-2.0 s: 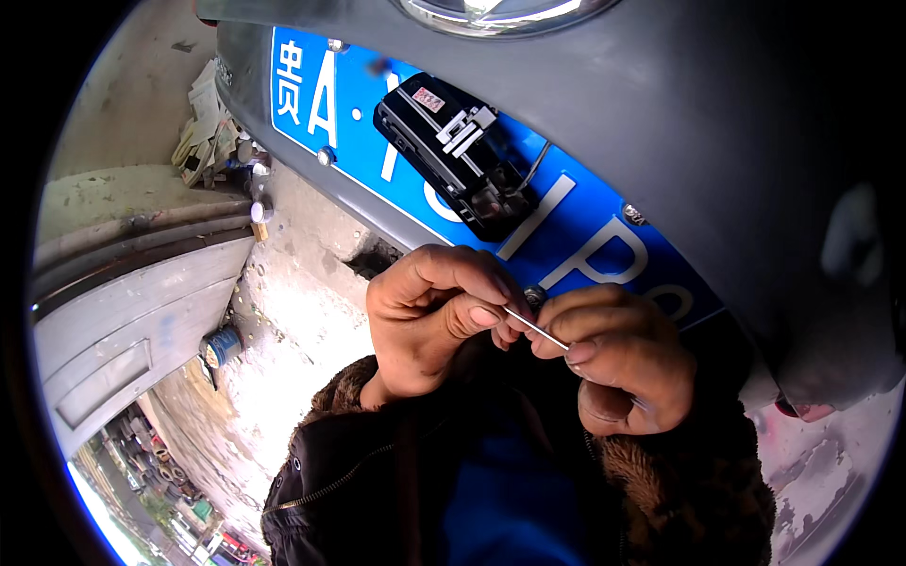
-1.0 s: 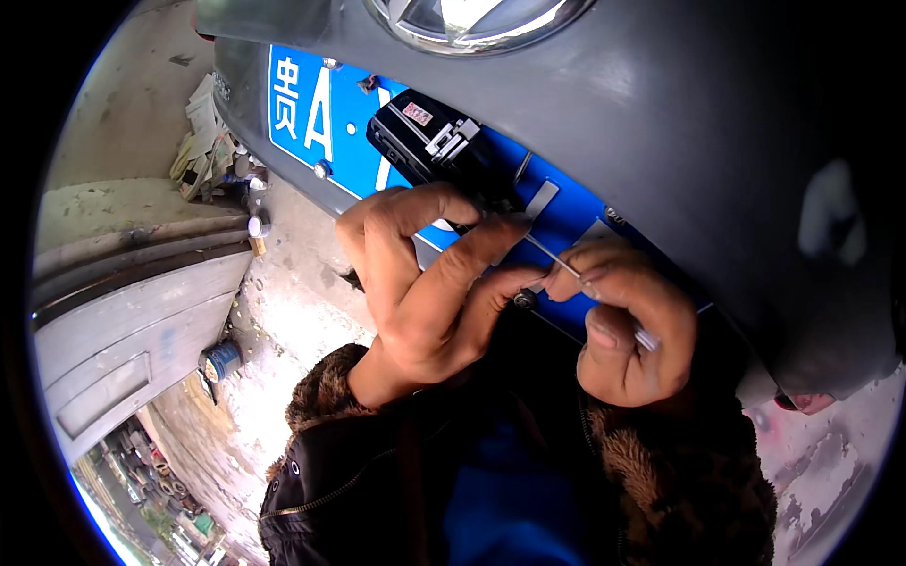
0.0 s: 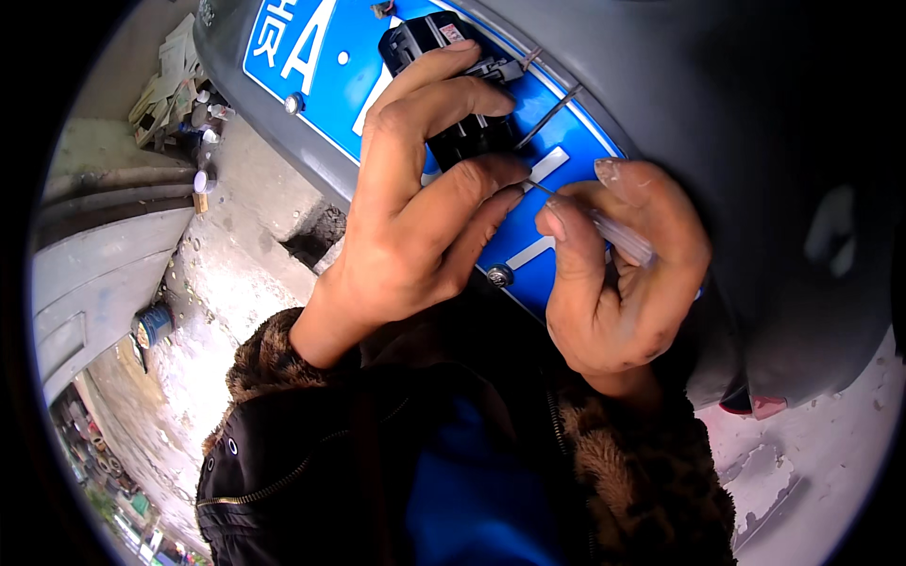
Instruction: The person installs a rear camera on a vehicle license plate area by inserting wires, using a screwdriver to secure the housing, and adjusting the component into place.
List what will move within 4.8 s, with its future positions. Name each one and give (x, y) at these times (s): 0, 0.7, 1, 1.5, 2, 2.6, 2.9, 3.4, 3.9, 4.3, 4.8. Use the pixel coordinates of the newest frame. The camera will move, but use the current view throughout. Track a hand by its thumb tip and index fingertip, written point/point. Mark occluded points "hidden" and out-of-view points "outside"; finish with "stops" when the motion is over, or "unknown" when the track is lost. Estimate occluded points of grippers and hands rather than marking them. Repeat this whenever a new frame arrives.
black rear camera handle housing: (450, 85) (448, 83) (448, 83) (455, 83) (465, 72) (455, 83) stops
small clear-handled screwdriver: (589, 216) (591, 211) (590, 211) (590, 211) (588, 195) (588, 195) (587, 193) (578, 194) (574, 195) (578, 189) (569, 206)
left hand: (498, 192)/(510, 164) (508, 196)/(504, 168) (509, 197)/(501, 170) (510, 192)/(508, 171) (506, 153)/(499, 134) (511, 182)/(507, 161) stops
right hand: (546, 201)/(612, 154) (569, 188)/(632, 147) (567, 185)/(628, 144) (567, 181)/(632, 143) (572, 167)/(651, 111) (568, 168)/(634, 126) (564, 169)/(625, 127) (557, 174)/(611, 120) (560, 176)/(607, 120) (559, 177)/(596, 127) (534, 196)/(567, 151)

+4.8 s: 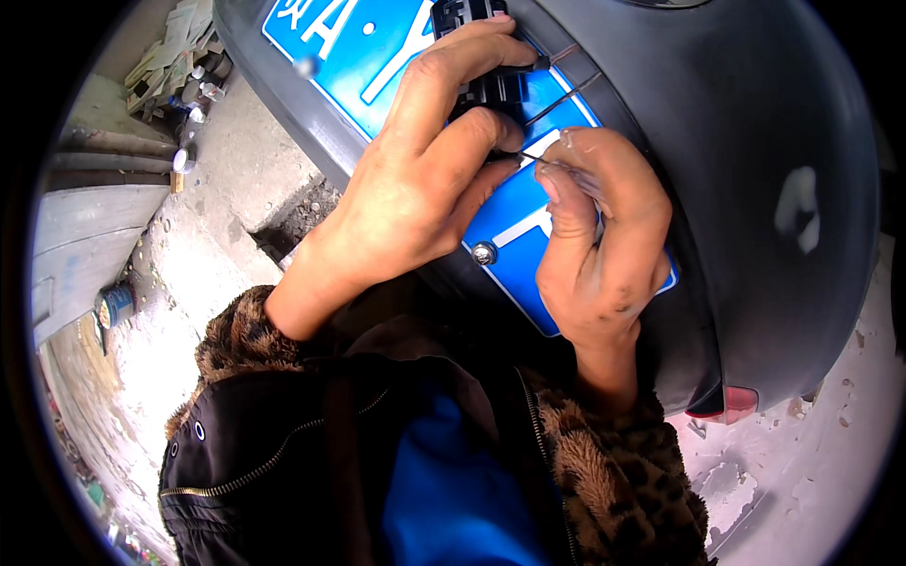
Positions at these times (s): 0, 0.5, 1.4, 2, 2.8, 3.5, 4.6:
left hand: (505, 166)/(510, 140) (500, 162)/(512, 133) (509, 165)/(503, 138) (500, 157)/(530, 100) (501, 158)/(533, 87) (498, 163)/(500, 70) (484, 170)/(432, 80)
right hand: (539, 165)/(575, 126) (533, 165)/(569, 132) (541, 164)/(572, 137) (550, 152)/(580, 129) (563, 155)/(580, 168) (538, 152)/(568, 156) (575, 145)/(576, 154)

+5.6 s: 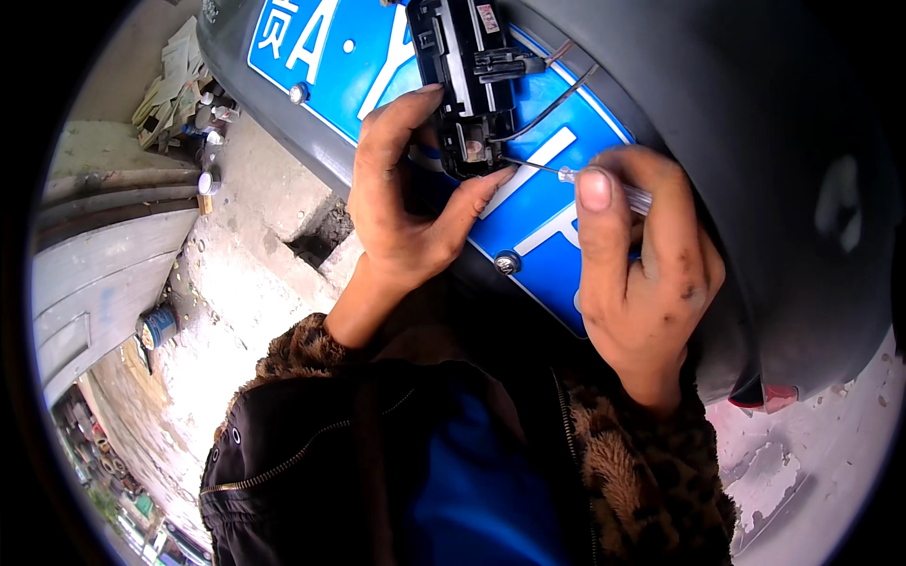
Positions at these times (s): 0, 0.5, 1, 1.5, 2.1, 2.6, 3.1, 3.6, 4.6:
left hand: (499, 177)/(423, 94) (500, 175)/(419, 91) (500, 173)/(418, 89) (504, 172)/(416, 86) (503, 172)/(421, 89) (505, 171)/(435, 89) stops
right hand: (585, 163)/(601, 170) (565, 157)/(591, 172) (558, 157)/(589, 169) (559, 153)/(584, 173) (557, 159)/(582, 171) (559, 151)/(583, 166) (553, 152)/(582, 169) (569, 154)/(592, 163) (562, 154)/(594, 159)

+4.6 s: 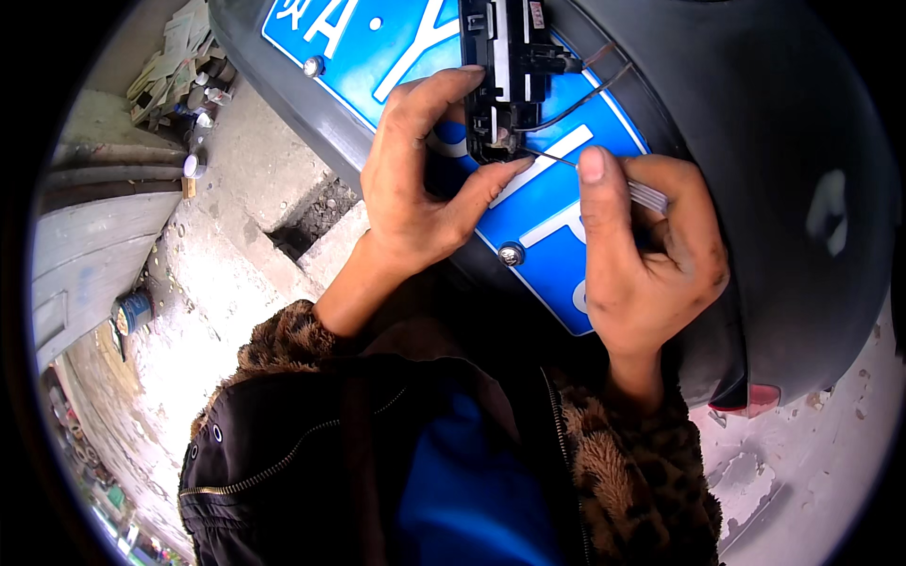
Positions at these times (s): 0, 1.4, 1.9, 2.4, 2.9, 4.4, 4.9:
black rear camera handle housing: (504, 71) (495, 73) (494, 73) (458, 110) stops
small clear-handled screwdriver: (593, 174) (583, 193) (578, 192) (682, 205) hidden (726, 282) (531, 213)
left hand: (516, 165)/(468, 74) (516, 165)/(465, 73) (517, 166)/(464, 72) (499, 230)/(428, 136) (426, 160)/(423, 159) (361, 151)/(370, 149) (269, 193)/(262, 177)
right hand: (585, 154)/(612, 162) (574, 179)/(598, 195) (577, 177)/(593, 184) (709, 229)/(675, 188) (808, 333)/(775, 228) (752, 367)/(710, 267) (533, 237)/(542, 201)

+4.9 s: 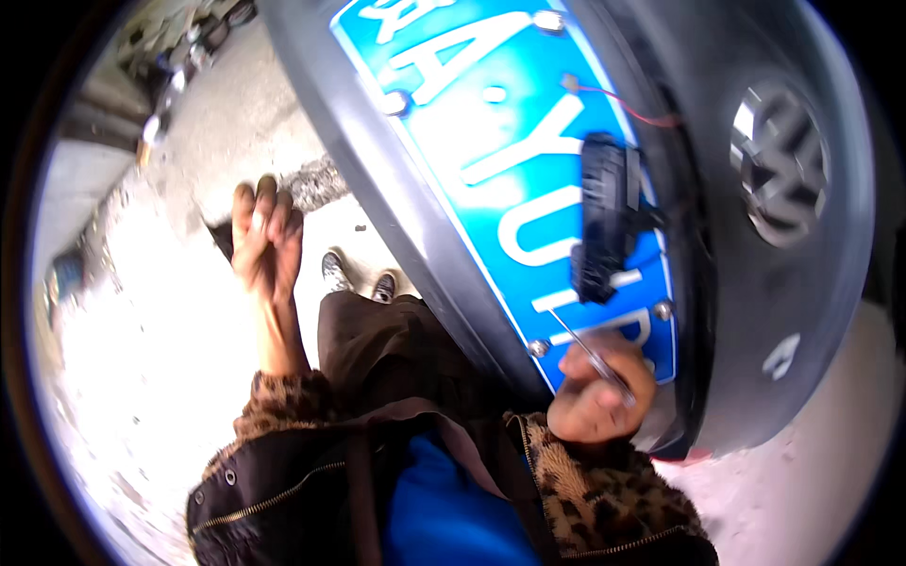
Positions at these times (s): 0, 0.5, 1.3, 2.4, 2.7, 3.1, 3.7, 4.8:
black rear camera handle housing: (606, 216) (606, 216) (606, 216) (606, 216) (606, 216) (606, 216) (606, 216) (519, 221)
small clear-handled screwdriver: (595, 359) (567, 366) (584, 405) (540, 390) (526, 398) (520, 401) (528, 406) (522, 358)
tiny silver screw: hidden hidden hidden (485, 359) (486, 360) hidden hidden (511, 326)
left hand: (255, 234)/(246, 206) (451, 374)/(444, 348) (536, 377)/(516, 368) (484, 359)/(460, 352) (481, 374)/(457, 362) (476, 385)/(457, 373) (487, 390)/(468, 376) (515, 316)/(459, 216)
right hand: (601, 389)/(600, 344) (565, 383)/(579, 354) (572, 416)/(596, 394) (528, 390)/(531, 367) (509, 400)/(508, 366) (513, 413)/(500, 376) (517, 413)/(508, 380) (522, 358)/(525, 327)

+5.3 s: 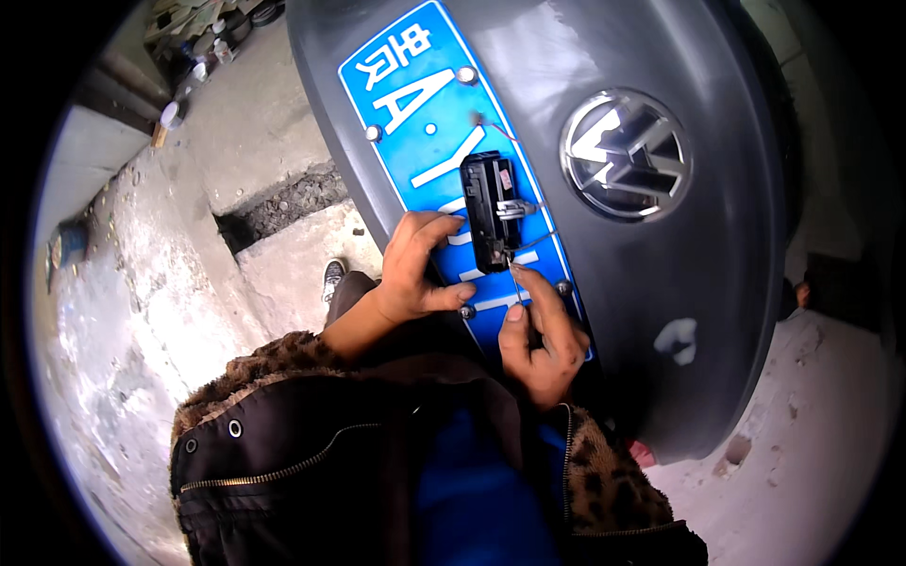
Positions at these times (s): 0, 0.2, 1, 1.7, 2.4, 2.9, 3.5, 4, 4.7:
black rear camera handle housing: (490, 212) (490, 212) (510, 194) (480, 173) (458, 178) (460, 182) (467, 178) (481, 178) (493, 165)
small clear-handled screwdriver: (518, 300) (537, 302) (556, 303) (534, 284) (518, 286) (522, 287) (522, 285) (518, 271) (519, 260)
tiny silver screw: (508, 262) (528, 261) (526, 249) (524, 238) (501, 242) (507, 245) (506, 241) (502, 226) (497, 203)
left hand: (479, 293)/(456, 218) (489, 285)/(463, 210) (523, 275)/(500, 207) (487, 247)/(467, 190) (477, 215)/(456, 183) (475, 225)/(456, 190) (485, 224)/(465, 190) (489, 249)/(467, 184) (482, 232)/(472, 180)
right hand: (515, 308)/(519, 264) (522, 307)/(524, 268) (547, 303)/(562, 266) (527, 285)/(532, 244) (519, 287)/(511, 250) (521, 288)/(516, 250) (524, 285)/(516, 246) (517, 276)/(511, 234) (510, 251)/(507, 206)

